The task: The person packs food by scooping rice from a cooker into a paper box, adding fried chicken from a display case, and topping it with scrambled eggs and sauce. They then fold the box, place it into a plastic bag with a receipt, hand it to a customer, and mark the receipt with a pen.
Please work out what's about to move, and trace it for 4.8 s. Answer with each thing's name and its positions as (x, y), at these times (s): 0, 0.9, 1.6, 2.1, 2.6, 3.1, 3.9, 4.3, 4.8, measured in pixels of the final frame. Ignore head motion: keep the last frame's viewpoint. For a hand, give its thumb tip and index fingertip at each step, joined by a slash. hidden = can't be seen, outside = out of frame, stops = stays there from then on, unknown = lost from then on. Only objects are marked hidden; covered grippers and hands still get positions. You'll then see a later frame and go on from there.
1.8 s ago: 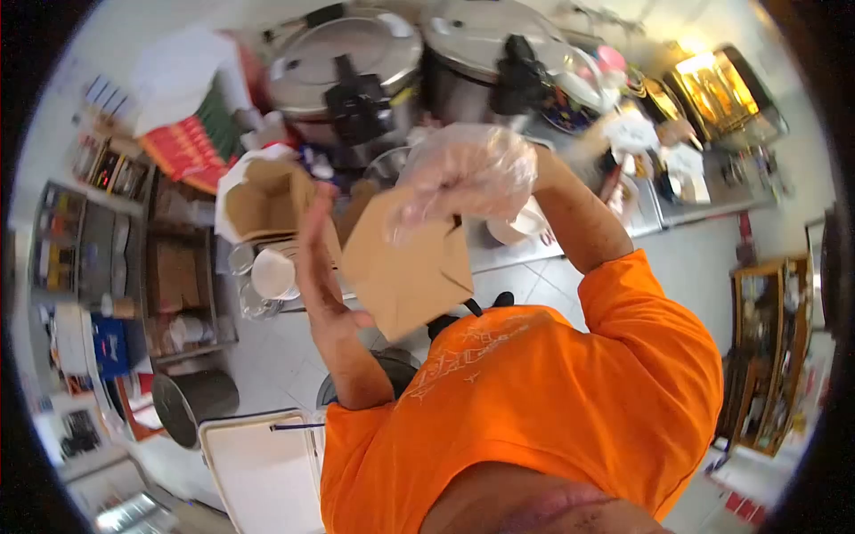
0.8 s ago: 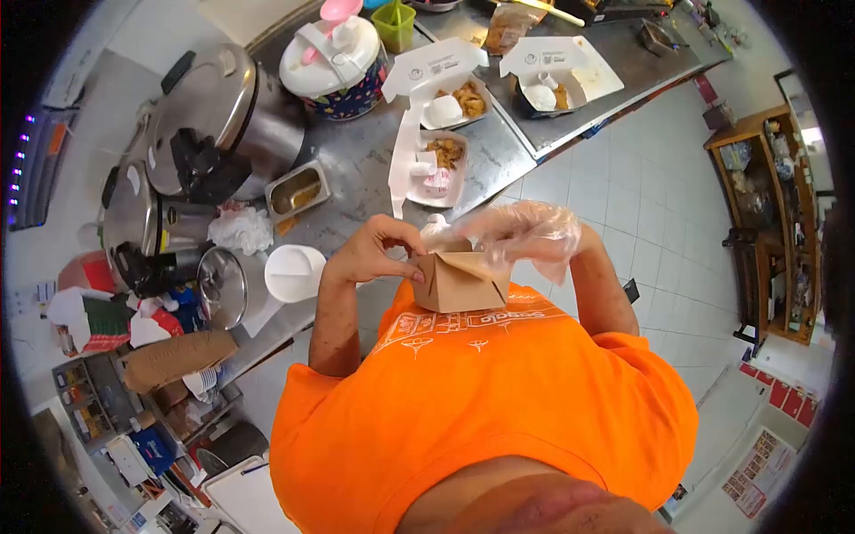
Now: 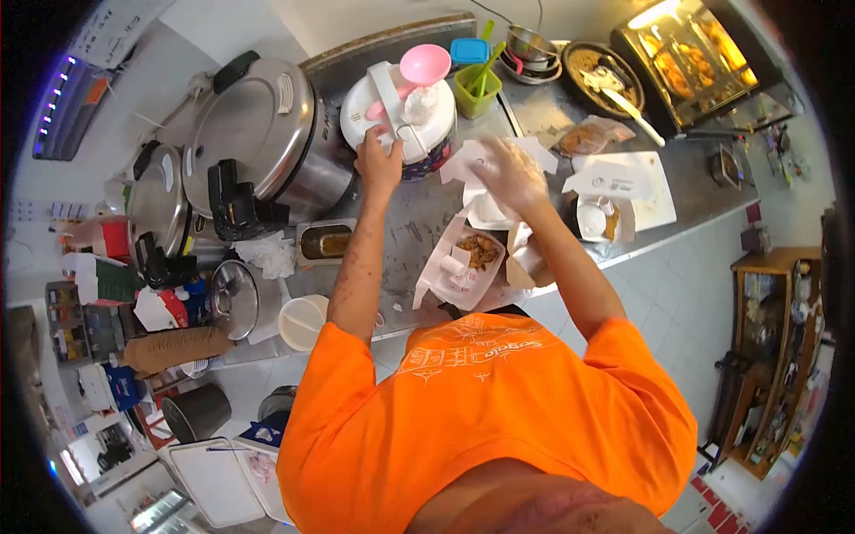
pink rice scoop: (421, 67) (421, 67) (404, 107) (394, 133) (392, 94) outside (355, 121) (362, 116) (362, 116)
white rice cooker lid: (397, 112) (390, 113) (367, 76) (345, 44) (345, 44) (345, 44) (387, 122) (395, 110) (395, 110)
left hand: (401, 140)/(384, 129) (408, 138)/(382, 108) unknown
right hand: (473, 166)/(482, 141) (416, 91)/(438, 83) unknown

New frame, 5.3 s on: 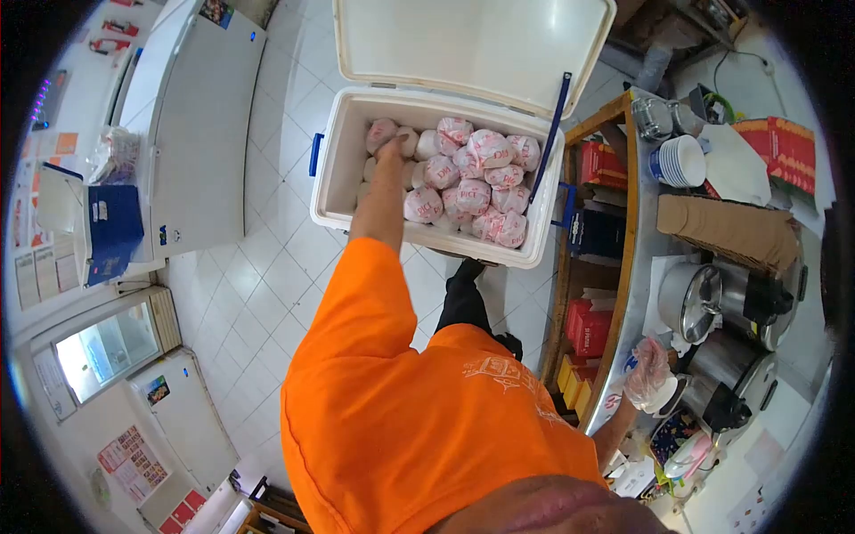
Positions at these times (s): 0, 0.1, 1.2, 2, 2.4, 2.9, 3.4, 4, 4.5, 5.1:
brown paper takeout box: (586, 490) (586, 490) (586, 490) (586, 490) (586, 490) (585, 492) (593, 493) (603, 494) (603, 494) (578, 477)
white rice ball: (405, 140) (400, 139) (587, 513) (579, 488) (591, 498) hidden hidden hidden (619, 499) (581, 483)
white paper rice wrapper: (405, 140) (400, 139) (591, 505) (575, 474) (587, 480) (599, 487) (606, 466) (630, 449) stops
white round plastic tub: (650, 379) (650, 379) (650, 379) (650, 379) (650, 379) (650, 379) (650, 379) (651, 385) (688, 367) (683, 379)
small steel sauce pan: (670, 395) (670, 395) (670, 395) (670, 395) (670, 395) (670, 395) (670, 395) (678, 387) (662, 415) (657, 420)
left hand: (409, 136)/(398, 145) (399, 138)/(395, 142) (602, 510)/(599, 509) (590, 484)/(587, 481) (596, 503)/(592, 500) (584, 495)/(589, 481) (615, 511)/(626, 503) (657, 385)/(645, 367) (689, 365)/(677, 354) (599, 452)/(599, 445)
right hand: (646, 351)/(650, 342) (643, 359)/(648, 350) (585, 523)/(586, 518) (573, 498)/(574, 497) (588, 504)/(584, 503) (600, 521)/(597, 519) (607, 503)/(617, 497) (683, 399)/(696, 390) (667, 424)/(665, 437) (576, 491)/(569, 489)

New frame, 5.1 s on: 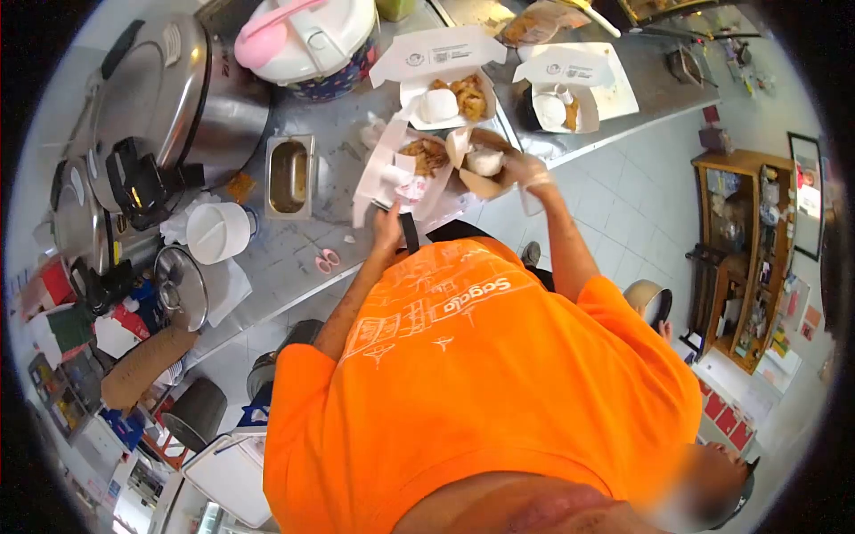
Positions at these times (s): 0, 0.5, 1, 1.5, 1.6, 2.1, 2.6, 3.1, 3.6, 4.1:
brown paper takeout box: (482, 163) (514, 172) (550, 207) (619, 249) (641, 260) (694, 230) (736, 190) (739, 134) (733, 103) (728, 106)
white rice ball: (485, 162) (515, 171) (551, 208) (622, 252) (650, 264) (703, 236) (745, 192) (750, 136) (741, 100) (733, 98)
white meal box with chicken and wrapped rice: (409, 171) (394, 159) (394, 159) (394, 159) (394, 159) (394, 159) hidden hidden hidden hidden
left hand: (401, 206)/(399, 197) (358, 179)/(347, 184) (464, 181)/(461, 174) (586, 198)/(576, 193) (645, 225)/(642, 229) (701, 220)/(705, 229) (741, 184)/(744, 188) (747, 132)/(745, 125) (741, 96)/(738, 86) (737, 100)/(732, 89)
right hand: (502, 164)/(511, 162) (543, 167)/(537, 166) (580, 215)/(578, 210) (650, 256)/(639, 251) (670, 267)/(658, 263) (729, 242)/(720, 240) (746, 227)/(741, 225) (749, 119)/(745, 120) (705, 31)/(697, 29) (713, 37)/(713, 39)

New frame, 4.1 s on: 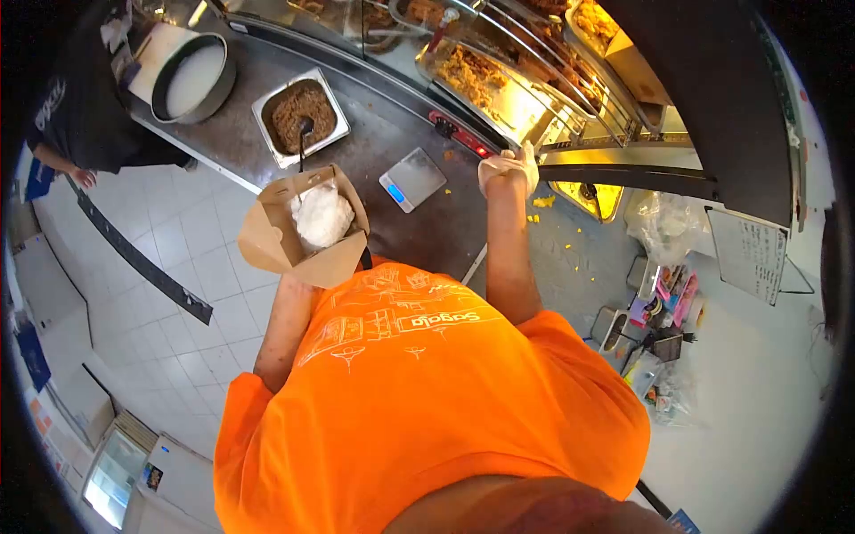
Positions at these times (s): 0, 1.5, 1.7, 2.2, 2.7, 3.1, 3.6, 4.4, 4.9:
brown paper takeout box: (307, 227) (299, 213) (295, 220) (298, 224) (356, 211) (321, 226) (379, 198) (370, 192) (370, 192)
white rice ball: (322, 215) (312, 203) (308, 211) (308, 213) (362, 207) (329, 218) (378, 198) stops
steel tray of fried chicken bits: (488, 83) (452, 122) (462, 123) stops
small digital scale: (413, 179) (413, 179) (413, 179) (413, 179) (405, 183) (399, 186) (369, 207) stops
left hand: (287, 206)/(321, 186) (277, 198)/(314, 186) (279, 207)/(315, 195) (288, 215)/(319, 205) (336, 192)/(367, 194) (307, 209)/(336, 208) (355, 177)/(355, 187) (374, 257)/(375, 229) (358, 250)/(351, 227)
right hand: (531, 147)/(526, 150) (441, 183)/(441, 194) (509, 122)/(519, 125) (499, 98)/(518, 100) (442, 199)/(449, 181) (392, 198)/(422, 162) (403, 199)/(404, 179) (457, 212)/(456, 214) (470, 107)/(504, 97)

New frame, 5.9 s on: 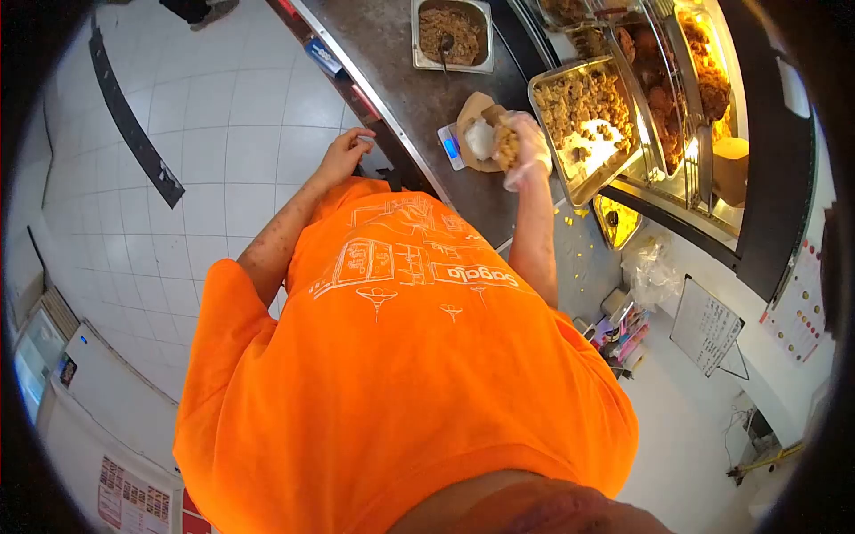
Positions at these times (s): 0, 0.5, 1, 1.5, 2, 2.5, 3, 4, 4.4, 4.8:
brown paper takeout box: (484, 133) (484, 133) (484, 133) (475, 151) (540, 279) (556, 272) stops
white rice ball: (478, 139) (478, 139) (478, 139) (468, 160) (531, 277) (548, 272) stops
steel tray of fried chicken bits: (584, 127) (584, 127) (584, 127) (584, 127) (584, 127) (589, 127) (607, 106) (636, 258) stops
handful of fried chicken bits: (506, 144) (490, 128) (490, 128) (481, 144) (545, 275) (561, 270) stops
left hand: (367, 147)/(374, 137) (378, 138)/(383, 131) (432, 123)/(427, 117) (461, 134)/(449, 139) (548, 263)/(541, 257) (585, 150)/(573, 124) (616, 122)/(600, 110) (547, 327)/(540, 301) (545, 321)/(534, 296) (545, 345)/(535, 319)
right hand: (509, 115)/(509, 114) (562, 124)/(554, 122) (571, 133)/(571, 145) (521, 231)/(516, 240) (586, 315)/(579, 316) (576, 337)/(570, 334) (496, 361)/(491, 357) (439, 425)/(437, 423) (456, 419)/(454, 418) (460, 431)/(467, 432)

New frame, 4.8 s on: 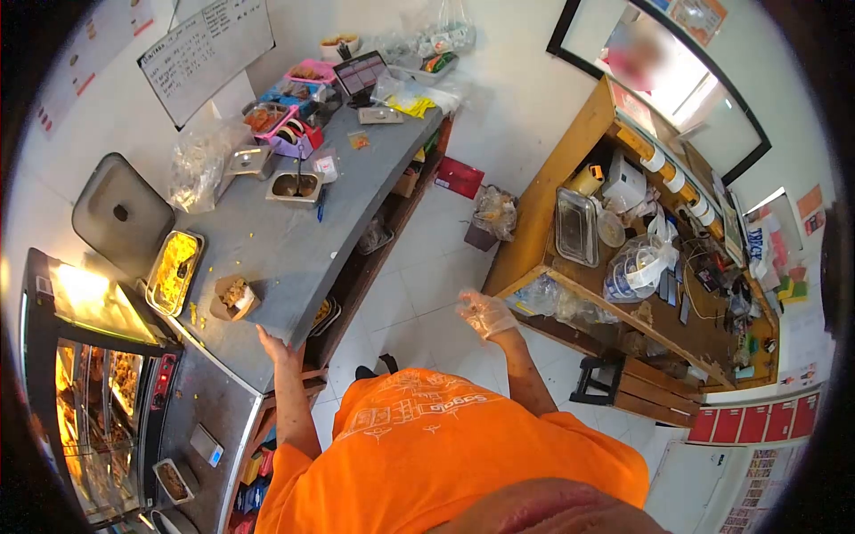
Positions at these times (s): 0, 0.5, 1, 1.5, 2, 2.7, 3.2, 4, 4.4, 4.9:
black serving spoon: (184, 267) (184, 267) (184, 267) (184, 267) (184, 267) (184, 267) (184, 267) (184, 267) (180, 270) (168, 242)
left hand: (255, 321)/(266, 318) (255, 335)/(270, 324) (208, 321)/(218, 320) (223, 300)/(237, 299) (233, 293)/(246, 289) (230, 289)/(241, 287) (234, 288)/(243, 290) (204, 336)/(212, 331) (163, 318)/(171, 320) (172, 307)/(173, 308)
right hand: (462, 313)/(465, 294) (488, 291)/(495, 270) (496, 222)/(539, 212) (444, 161)/(482, 161) (419, 119)/(441, 120) (429, 95)/(448, 97) (403, 96)/(402, 105) (198, 194)/(196, 194) (180, 267)/(184, 260) (171, 244)/(170, 239)

